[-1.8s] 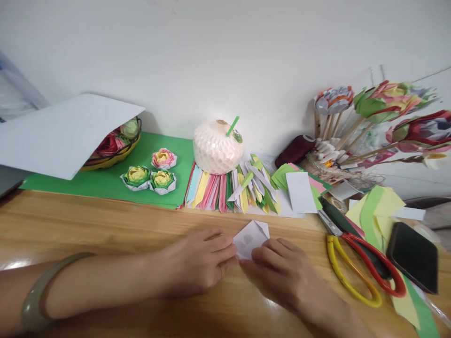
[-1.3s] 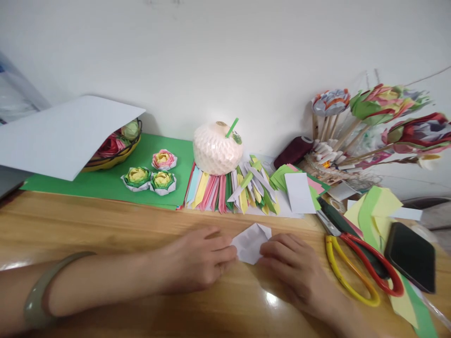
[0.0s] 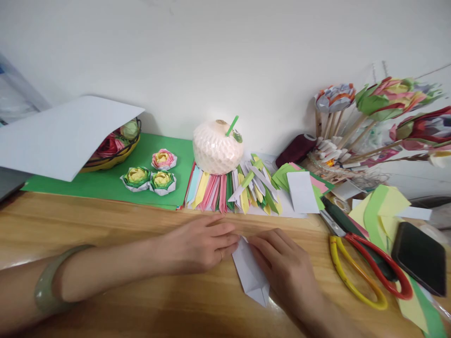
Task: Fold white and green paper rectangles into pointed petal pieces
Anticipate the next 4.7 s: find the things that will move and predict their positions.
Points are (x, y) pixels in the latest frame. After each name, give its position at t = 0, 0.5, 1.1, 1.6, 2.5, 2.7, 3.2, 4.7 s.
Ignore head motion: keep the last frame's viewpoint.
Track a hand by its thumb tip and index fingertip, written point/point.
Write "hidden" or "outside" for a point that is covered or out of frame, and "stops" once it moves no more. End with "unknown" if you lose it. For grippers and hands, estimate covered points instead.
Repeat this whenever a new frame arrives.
white paper petal piece: (252, 271) (250, 273) (251, 271) (252, 269) (240, 239) (240, 239) (241, 239) (239, 234)
left hand: (230, 251)/(240, 245) (230, 254)/(241, 245) (229, 252)/(241, 244) (228, 251)/(238, 245) (229, 245)/(221, 250) (228, 242)/(224, 250) (229, 240)/(227, 247) (224, 236)/(223, 242)
right hand: (255, 245)/(247, 243) (255, 258)/(243, 248) (260, 251)/(241, 244) (273, 248)/(253, 246) (259, 252)/(252, 245) (261, 251)/(254, 250) (258, 255)/(255, 253) (257, 236)/(257, 247)

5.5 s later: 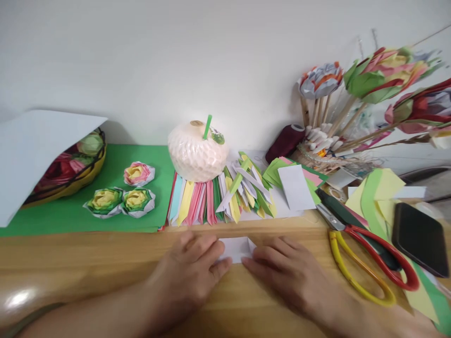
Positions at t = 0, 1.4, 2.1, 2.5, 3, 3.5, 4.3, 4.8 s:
white paper petal piece: (236, 250) (220, 288) (232, 251) (233, 258) (232, 251) stops
left hand: (226, 262)/(232, 260) (227, 261)/(225, 264) (219, 254)/(223, 245) (222, 259)/(213, 262) (216, 248)/(214, 256) (217, 245)/(216, 254) (216, 243)/(209, 245) (216, 265)/(228, 253)
right hand: (260, 268)/(243, 263) (249, 284)/(229, 268) (255, 262)/(242, 248) (254, 268)/(246, 257) (255, 255)/(251, 264) (254, 249)/(250, 260) (255, 250)/(245, 244) (257, 266)/(236, 253)

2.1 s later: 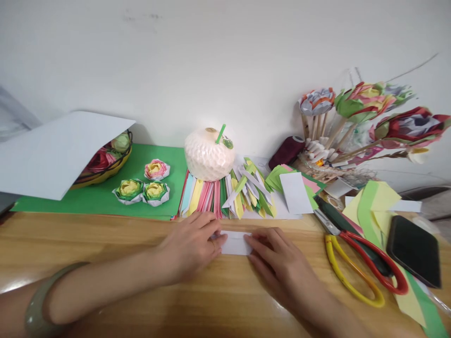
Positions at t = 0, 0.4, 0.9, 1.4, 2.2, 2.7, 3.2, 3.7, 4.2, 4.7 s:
left hand: (224, 244)/(227, 238) (226, 247)/(218, 250) (221, 239)/(219, 246) (222, 237)/(220, 245) (221, 236)/(214, 238) (220, 253)/(231, 245) (217, 252)/(231, 247) (217, 249)/(227, 247) (215, 247)/(226, 246) (220, 252)/(225, 249)
right hand: (255, 254)/(244, 241) (254, 258)/(248, 249) (255, 247)/(251, 256) (255, 242)/(250, 252) (256, 244)/(247, 239) (257, 256)/(239, 245) (249, 262)/(236, 246) (249, 264)/(237, 245) (250, 269)/(237, 245) (251, 257)/(239, 248)

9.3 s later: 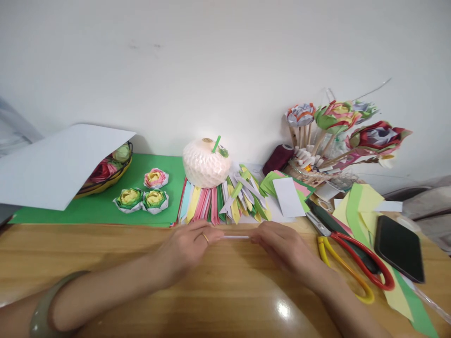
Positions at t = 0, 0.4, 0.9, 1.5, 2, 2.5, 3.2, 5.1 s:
white paper petal piece: (237, 238) (239, 236) (238, 229) (256, 185) (251, 186) stops
white paper rectangle: (288, 197) (288, 197) (288, 197) (288, 197) (288, 192) (296, 194) (291, 193) (327, 192)
green paper rectangle: hidden hidden hidden hidden hidden (292, 202) (282, 195) (307, 216)
left hand: (214, 236)/(224, 236) (217, 233)/(220, 239) (215, 228)/(218, 232) (220, 243)/(221, 248) (221, 252)/(220, 258) (222, 254)/(222, 261) (221, 260)/(222, 264) unknown
right hand: (261, 236)/(254, 244) (264, 234)/(261, 244) (261, 231)/(255, 229) (276, 193)/(272, 189) (291, 203)/(295, 202) (307, 206)/(301, 201) (286, 205)/(285, 199) (338, 198)/(332, 192)

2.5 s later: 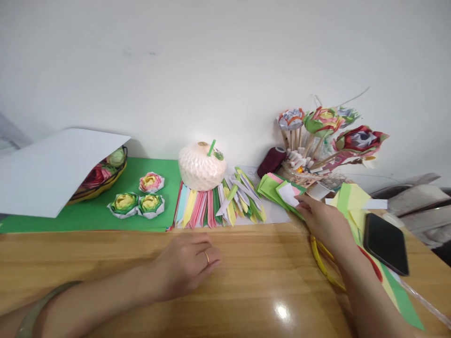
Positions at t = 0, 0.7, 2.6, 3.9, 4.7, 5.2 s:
white paper rectangle: (290, 194) (284, 194) (318, 192) (227, 239) stops
white paper rectangle: hidden hidden (312, 199) (292, 197) stops
green paper rectangle: (285, 203) (276, 196) (301, 217) stops
right hand: (300, 207)/(294, 202) (280, 206)/(279, 200) (327, 198)/(322, 192) (245, 251)/(244, 259) (246, 241)/(249, 249) (247, 241)/(250, 249)

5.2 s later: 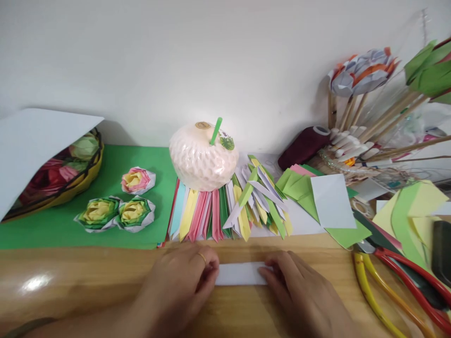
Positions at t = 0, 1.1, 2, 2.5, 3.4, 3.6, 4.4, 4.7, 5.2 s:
white paper rectangle: (240, 274) (241, 272) (243, 272) (241, 271) (246, 266) (240, 268) (237, 279) (230, 281) (230, 277)
left hand: (207, 262)/(212, 271) (225, 269)/(229, 269) (220, 271)/(227, 264) (223, 272)/(229, 261) (227, 298)/(239, 270) (220, 304)/(231, 275) (222, 320)/(233, 288) outside/(216, 299) outside/(212, 302)
right hand: (265, 267)/(268, 272) (263, 258)/(272, 271) (272, 263)/(277, 273) (272, 264)/(274, 276) outside/(236, 278) outside/(238, 277) outside/(235, 290) outside/(245, 278) outside/(216, 293)

